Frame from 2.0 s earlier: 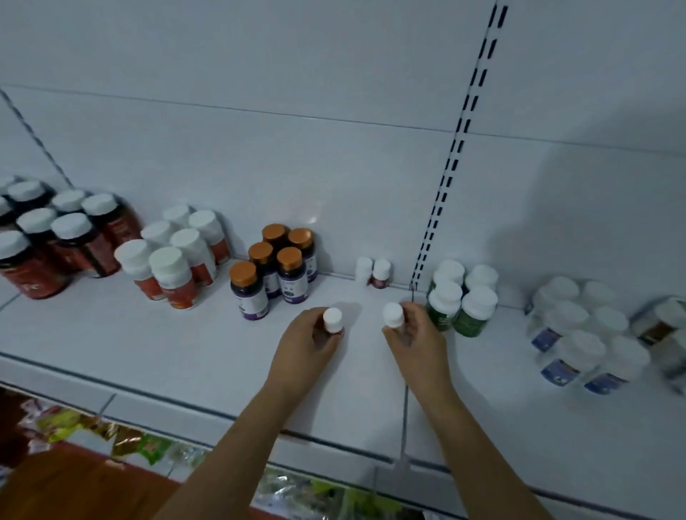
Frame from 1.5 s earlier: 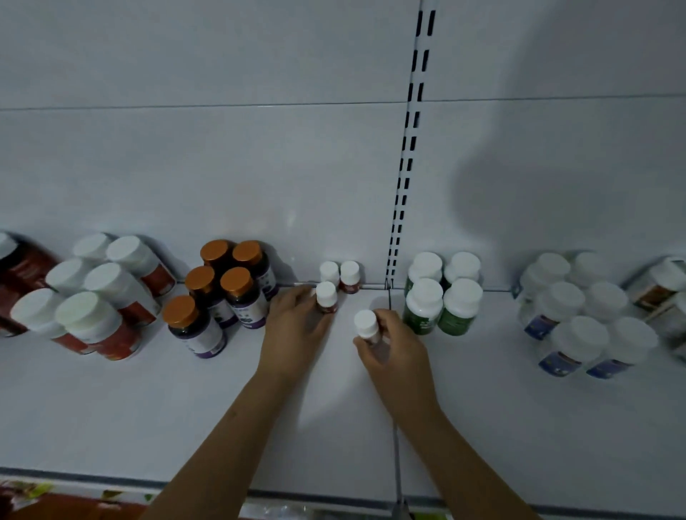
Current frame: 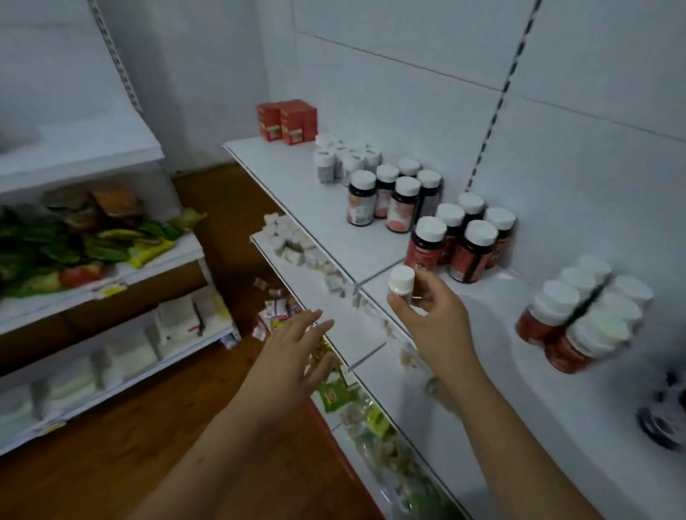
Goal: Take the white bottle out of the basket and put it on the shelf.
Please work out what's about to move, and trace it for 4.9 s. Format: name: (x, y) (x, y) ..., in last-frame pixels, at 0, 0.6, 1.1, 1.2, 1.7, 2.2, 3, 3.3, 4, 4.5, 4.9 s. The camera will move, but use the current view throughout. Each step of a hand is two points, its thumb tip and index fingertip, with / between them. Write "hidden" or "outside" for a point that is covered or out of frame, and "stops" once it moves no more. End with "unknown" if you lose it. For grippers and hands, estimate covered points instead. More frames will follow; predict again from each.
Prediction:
small white bottle with yellow label: (402, 283) (291, 173) (283, 136) (287, 136) (300, 139) (298, 131) (255, 102) hidden hidden hidden hidden
left hand: (334, 349)/(335, 317) (255, 218)/(257, 204) (258, 164)/(262, 155) (266, 160)/(270, 152) (283, 156)/(295, 145) (281, 154)/(295, 148) (279, 196)/(300, 192) (255, 373)/(295, 379) outside unknown
right hand: (388, 296)/(399, 274) (288, 186)/(295, 178) (282, 147)/(288, 142) (286, 147)/(293, 142) (304, 158)/(311, 156) (306, 151)/(311, 157) (310, 167)/(342, 167) (272, 397)/(343, 439) unknown

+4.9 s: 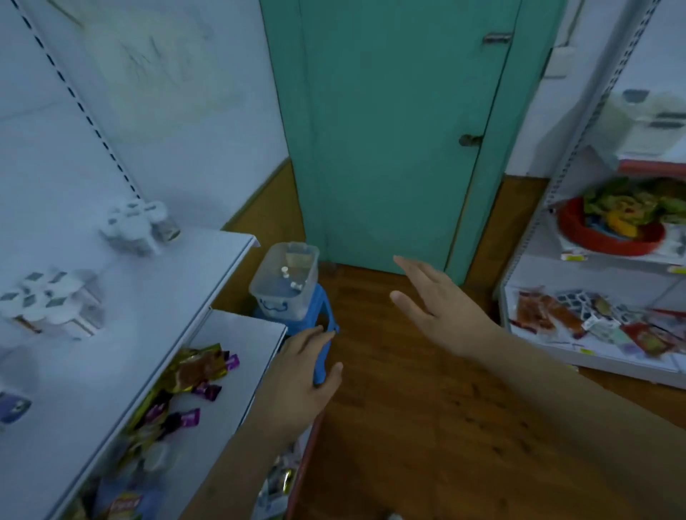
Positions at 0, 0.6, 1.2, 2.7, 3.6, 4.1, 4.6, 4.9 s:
small white bottle with red label: hidden hidden (283, 220) hidden (282, 275) (255, 209) (284, 260) (308, 350)
small white bottle with yellow label: hidden (285, 271) (285, 271) (285, 271) (272, 245) (230, 185) (237, 203) (222, 279)
left hand: (342, 360)/(334, 328) (329, 240)/(323, 239) (273, 186)/(266, 184) (299, 307)/(298, 309) (284, 267)/(281, 273) (256, 203)/(250, 206) (285, 248)/(271, 250) (306, 333)/(288, 339)
right hand: (393, 291)/(398, 253) (339, 188)/(337, 179) (282, 170)/(273, 163) (289, 278)/(293, 273) (274, 247)/(270, 245) (228, 186)/(221, 190) (235, 196)/(221, 220) (229, 288)/(199, 301)

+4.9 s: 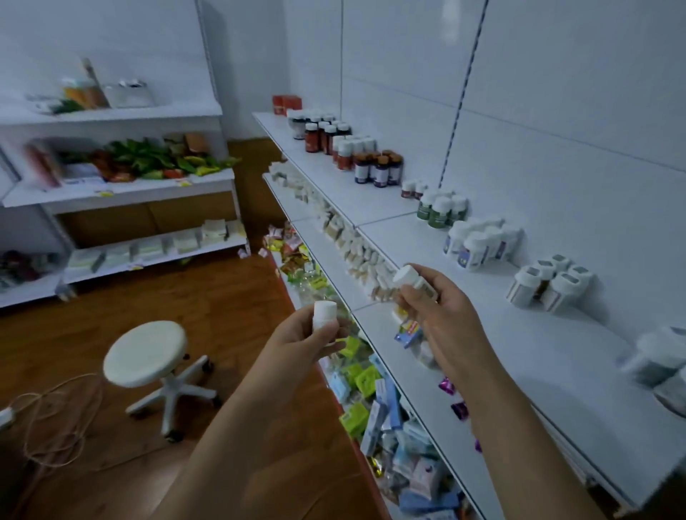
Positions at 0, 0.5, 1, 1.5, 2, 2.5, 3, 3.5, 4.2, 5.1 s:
small white bottle with red label: (325, 317) (325, 226) (364, 205) (385, 195) (403, 197) (414, 193) stops
small white bottle with yellow label: (413, 283) (384, 211) (394, 205) (408, 210) (406, 208) (409, 215) (383, 182) (291, 134) (259, 117) (291, 114)
left hand: (336, 322)/(341, 308) (334, 226)/(334, 218) (371, 209)/(365, 201) (380, 202)/(396, 185) (398, 199)/(405, 191) (404, 197)/(412, 188) (351, 195)/(360, 193) (273, 162)/(278, 155) (237, 137)/(241, 132) (278, 119)/(284, 114)
right hand: (402, 286)/(404, 269) (379, 211)/(382, 206) (389, 210)/(396, 205) (403, 214)/(411, 210) (403, 213)/(410, 210) (402, 219)/(414, 218) (375, 189)/(382, 188) (288, 142)/(294, 136) (257, 123)/(262, 120) (291, 120)/(294, 119)

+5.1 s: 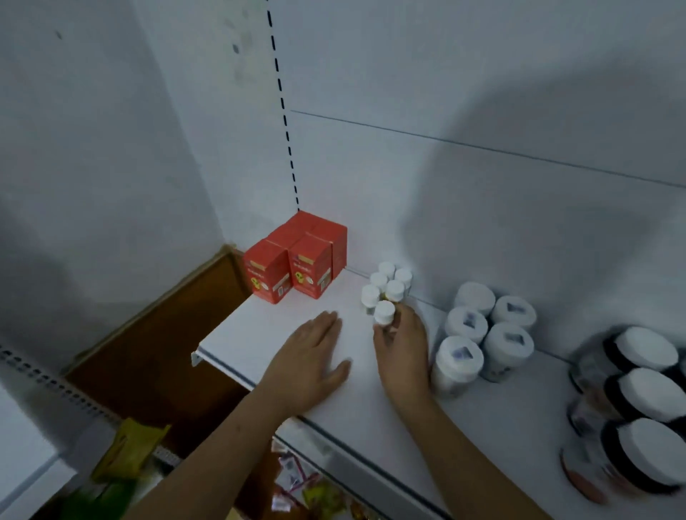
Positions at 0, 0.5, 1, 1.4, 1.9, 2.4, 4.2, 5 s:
left hand: (352, 357)/(340, 312) (356, 346)/(351, 305) (343, 376)/(348, 349) outside unknown
right hand: (379, 324)/(385, 318) (379, 320)/(391, 307) (406, 412)/(420, 393) unknown

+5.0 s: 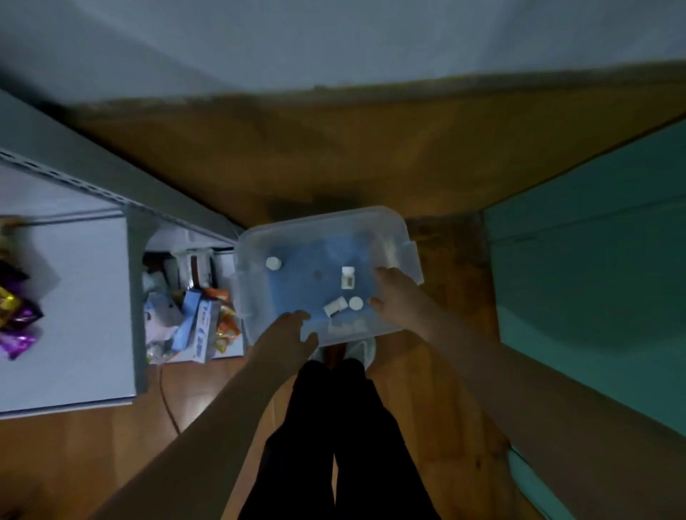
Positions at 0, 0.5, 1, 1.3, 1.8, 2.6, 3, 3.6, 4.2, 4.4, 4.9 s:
small white bottle with red label: (336, 307) (344, 304) (310, 271) (208, 251) hidden hidden hidden hidden hidden hidden hidden
small white bottle with yellow label: (348, 278) (348, 277) (358, 248) (321, 183) hidden hidden hidden hidden hidden hidden hidden
left hand: (323, 332)/(306, 321) (343, 310)/(337, 293) (320, 278)/(310, 274) (228, 251)/(211, 229) unknown
right hand: (368, 299)/(373, 274) (341, 275)/(357, 267) (350, 247)/(355, 238) (321, 175)/(313, 150) unknown

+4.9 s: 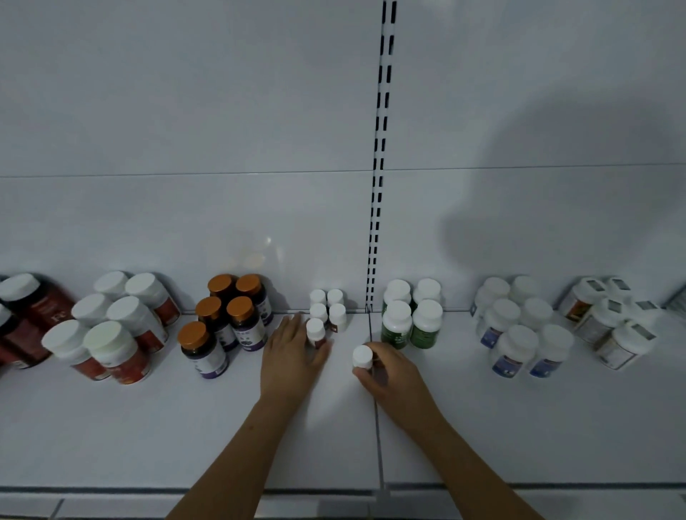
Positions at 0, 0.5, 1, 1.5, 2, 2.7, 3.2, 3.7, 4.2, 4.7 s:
small white bottle with yellow label: (362, 358) (293, 338) outside outside outside outside outside outside outside hidden
left hand: (328, 342)/(305, 321) (276, 421)/(260, 381) outside outside outside outside outside outside outside outside
right hand: (356, 368)/(359, 358) (285, 348)/(286, 332) outside outside outside outside outside outside outside outside

